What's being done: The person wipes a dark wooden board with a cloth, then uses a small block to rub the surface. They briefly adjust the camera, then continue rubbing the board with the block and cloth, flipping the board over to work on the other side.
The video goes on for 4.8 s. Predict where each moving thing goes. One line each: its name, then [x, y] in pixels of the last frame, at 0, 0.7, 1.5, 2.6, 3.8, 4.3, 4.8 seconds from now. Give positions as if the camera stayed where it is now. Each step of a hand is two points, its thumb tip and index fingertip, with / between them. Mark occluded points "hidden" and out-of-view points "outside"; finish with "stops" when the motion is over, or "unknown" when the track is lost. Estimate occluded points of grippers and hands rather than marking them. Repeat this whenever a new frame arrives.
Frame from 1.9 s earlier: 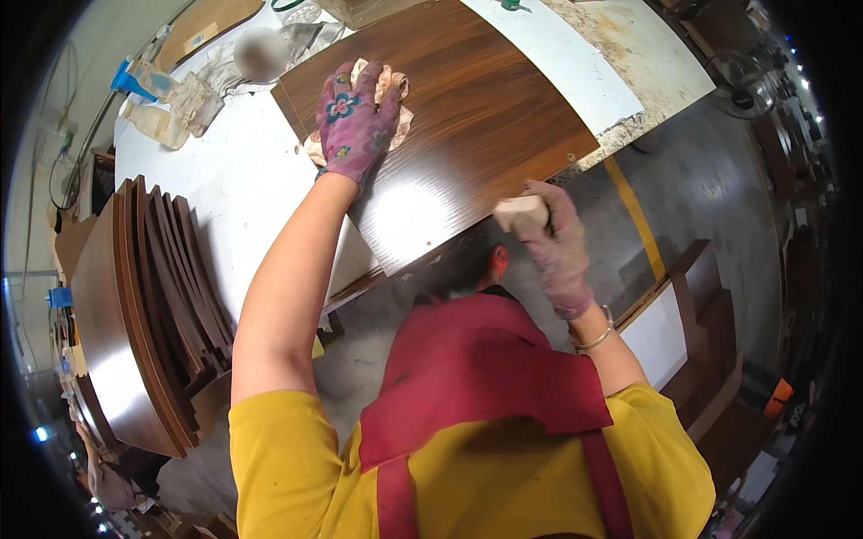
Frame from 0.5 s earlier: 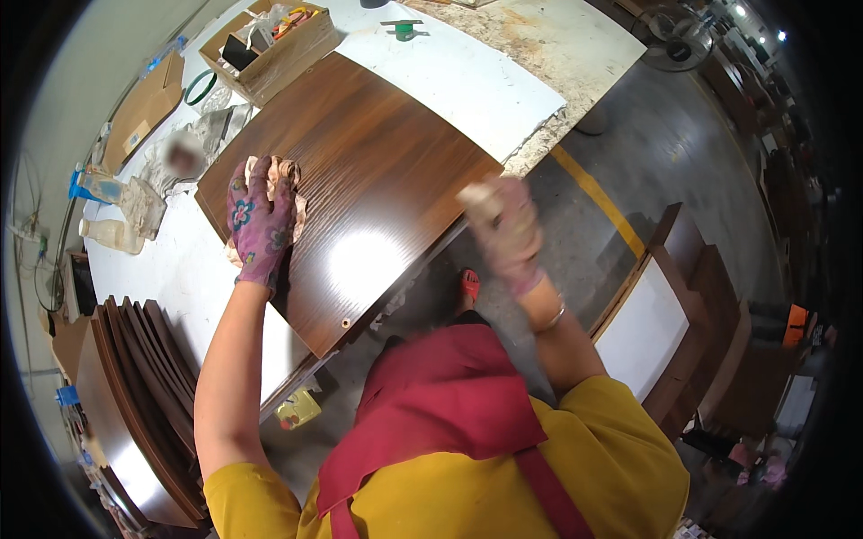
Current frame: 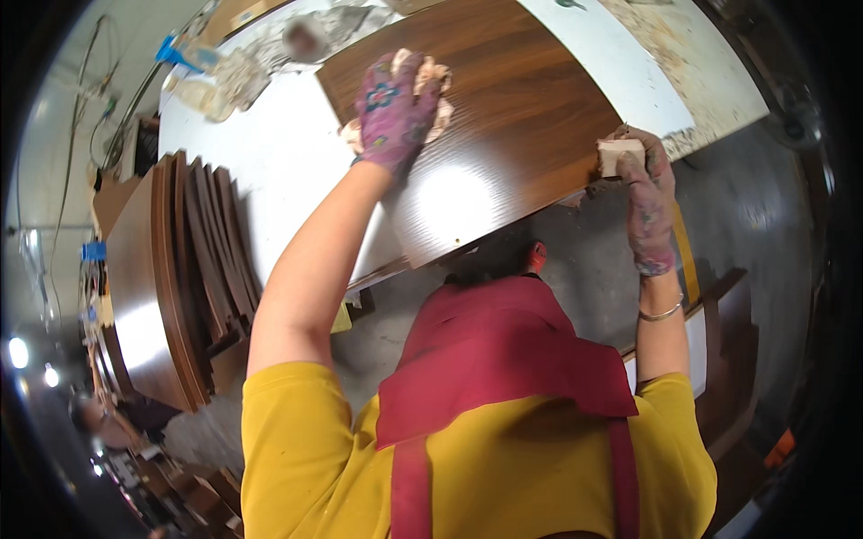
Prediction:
crumpled pinkish cloth: [415, 102] [509, 156] [498, 154] [501, 155] [495, 152] [498, 167] [497, 156]
small sponge block: [619, 158] [368, 252] [329, 143] [318, 59] [334, 97] [352, 199] [353, 167]
left hand: [439, 82]/[418, 57] [527, 159]/[506, 126] [521, 138]/[500, 106] [522, 137]/[500, 104] [519, 132]/[498, 103] [526, 141]/[513, 125] [520, 132]/[501, 110]
right hand: [625, 152]/[620, 130] [382, 239]/[362, 245] [341, 155]/[332, 150] [321, 59]/[306, 55] [339, 102]/[323, 98] [355, 191]/[338, 187] [362, 155]/[329, 165]

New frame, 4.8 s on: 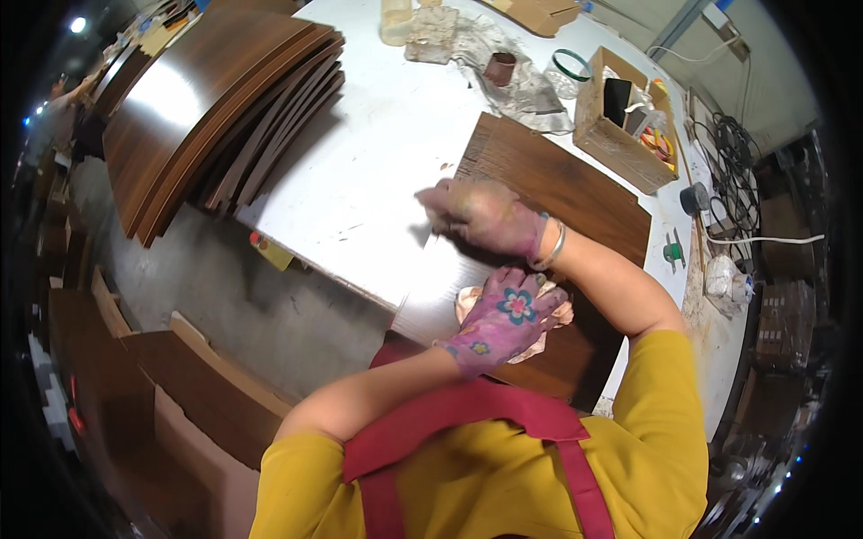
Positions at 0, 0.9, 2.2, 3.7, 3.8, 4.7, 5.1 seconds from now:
dark wooden board: [526, 249] [526, 249] [526, 249] [593, 132] [593, 131] [508, 271] [514, 257]
crumpled pinkish cloth: [523, 317] hidden [418, 319] [570, 8] [573, 6] [431, 427] [550, 321]
small sponge block: [438, 217] [402, 278] [666, 277] [695, 227] [696, 222] [626, 252] [638, 275]
left hand: [554, 321]/[560, 293] [550, 317]/[563, 289] [432, 277]/[434, 274] [654, 2]/outside outside [461, 407]/[456, 383] [581, 294]/[583, 252]
right hand: [453, 216]/[427, 195] [408, 288]/[396, 256] [672, 277]/[669, 259] [707, 240]/[702, 225] [706, 235]/[701, 221] [643, 250]/[630, 236] [652, 272]/[631, 255]

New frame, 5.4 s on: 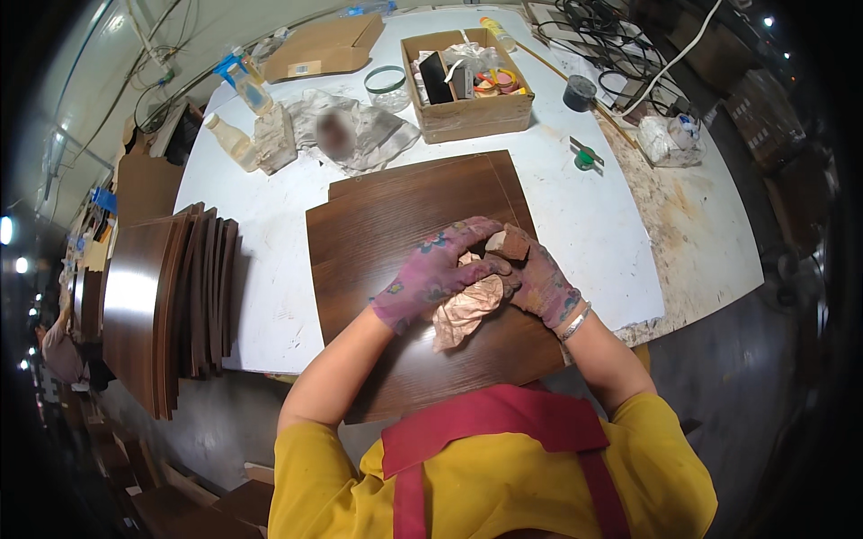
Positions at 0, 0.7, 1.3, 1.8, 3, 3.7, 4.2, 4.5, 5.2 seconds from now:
crumpled pinkish cloth: [467, 307] [457, 287] [459, 282] [464, 285] [538, 390] [552, 395] [555, 396] [557, 396] [553, 406]
small sponge block: [508, 244] [464, 225] [461, 222] [482, 224] [586, 364] [602, 368] [605, 362] [607, 363] [599, 378]
orange and yellow scissors: [496, 82] [496, 82] [504, 70] [604, 209] [610, 405] [613, 415] [625, 422] [620, 419] [608, 430]
left hand: [491, 268]/[493, 225] [464, 240]/[451, 223] [459, 239]/[445, 221] [479, 241]/[470, 220] [575, 367]/[584, 350] [587, 379]/[605, 363] [597, 371]/[604, 354] [603, 370]/[605, 353] [594, 385]/[598, 372]
right hand: [509, 228]/[482, 231] [509, 71]/[510, 65] [521, 81]/[526, 82] [598, 233]/[592, 214] [594, 428]/[627, 406] [596, 441]/[633, 415] [603, 440]/[620, 427] [602, 444]/[635, 423] [592, 452]/[624, 438]

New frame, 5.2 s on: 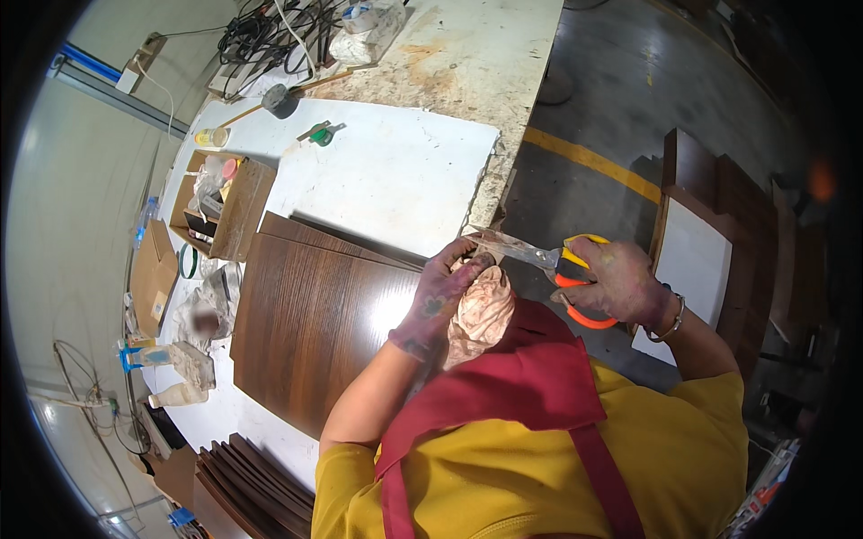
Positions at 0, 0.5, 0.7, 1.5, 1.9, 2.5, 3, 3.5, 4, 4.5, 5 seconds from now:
crumpled pinkish cloth: [481, 310] [486, 304] [488, 294] [491, 294] [486, 306] [471, 318] [478, 320] [346, 351] [354, 390] [338, 375] [309, 400]
small sponge block: [488, 248] [484, 230] [483, 226] [489, 232] [485, 238] [471, 250] [484, 255] [311, 291] [300, 355] [284, 362] [281, 236]
orange and yellow scissors: [556, 265] [584, 235] [562, 249] [556, 258] [570, 236] [545, 266] [566, 259] [597, 197] [300, 170] [222, 180] [222, 180]
left hand: [485, 261]/[487, 243] [484, 251]/[478, 226] [481, 244]/[468, 220] [488, 251]/[473, 230] [475, 255]/[484, 236] [458, 272]/[477, 242] [471, 272]/[483, 248] [301, 303]/[315, 289] [307, 366]/[310, 359] [293, 374]/[280, 367] [279, 395]/[260, 394]
right hand: [558, 301]/[576, 254] [581, 268]/[596, 227] [563, 287]/[575, 234] [553, 280]/[574, 256] [572, 267]/[586, 229] [552, 308]/[564, 248] [572, 293]/[582, 263] [604, 221]/[617, 194] [308, 171]/[307, 161] [252, 309]/[240, 305] [284, 231]/[277, 230]

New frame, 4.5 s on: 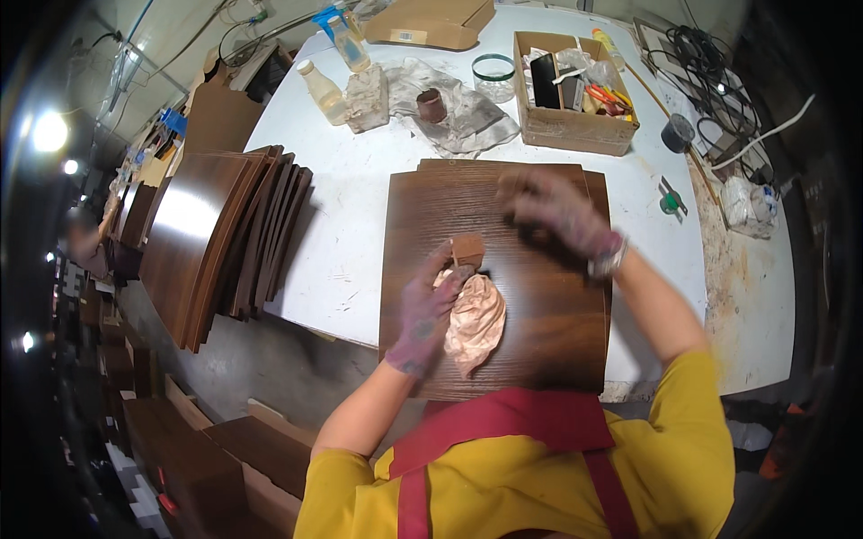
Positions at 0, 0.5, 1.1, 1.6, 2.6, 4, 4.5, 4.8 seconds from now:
dark wooden board: [492, 280] [493, 272] [519, 261] stops
crumpled pinkish cloth: [475, 321] [420, 279] [395, 224] [383, 213] stops
small sponge block: [467, 251] [600, 214] [611, 243] [523, 173] [455, 92] stops
left hand: [461, 271]/[453, 241] [415, 245]/[401, 215] [395, 190]/[396, 180] [401, 111]/[405, 101] [405, 85]/[406, 88] [417, 88]/[418, 86] stops
right hand: [520, 201]/[507, 173] [610, 222]/[601, 204] [622, 243]/[615, 231] [526, 177]/[522, 170] [450, 94]/[460, 87] stops

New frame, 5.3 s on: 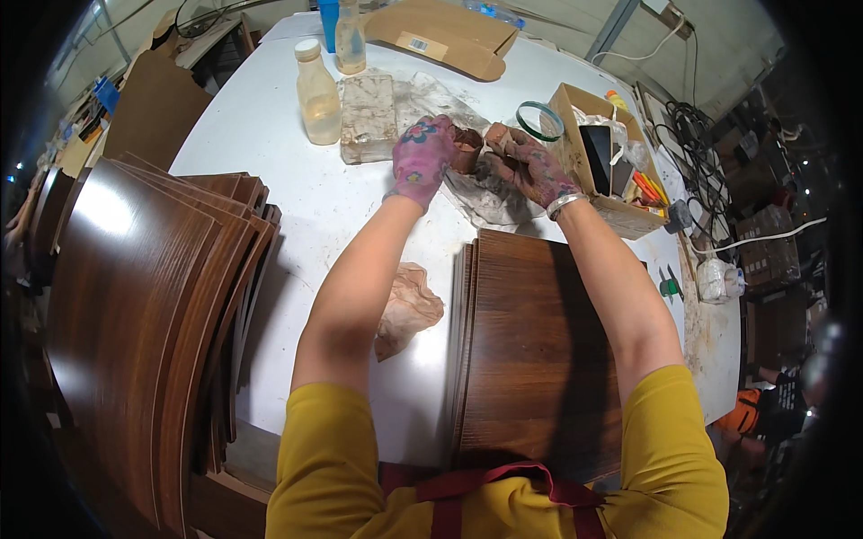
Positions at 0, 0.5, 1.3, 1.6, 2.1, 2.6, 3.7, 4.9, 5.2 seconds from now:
crumpled pinkish cloth: [409, 309] [409, 309] [409, 309] [409, 309] [408, 299] [581, 372] [581, 391] [550, 360] [551, 365]
small sponge block: [498, 137] [481, 139] [547, 160] [585, 199] [627, 280] [668, 273] [511, 209] [636, 254] [646, 300]
left hand: [450, 132]/[446, 128] [454, 138]/[449, 136] [463, 142]/[458, 142] [460, 152]/[440, 128] [395, 325]/[401, 281] [567, 382]/[565, 334] [559, 408]/[590, 379] [532, 385]/[557, 355] [535, 381]/[559, 352]
right hand: [507, 142]/[498, 128] [484, 140]/[485, 122] [561, 164]/[545, 157] [599, 202]/[583, 189] [632, 288]/[617, 277] [681, 275]/[667, 263] [509, 206]/[503, 193] [638, 254]/[642, 246] [645, 299]/[647, 294]

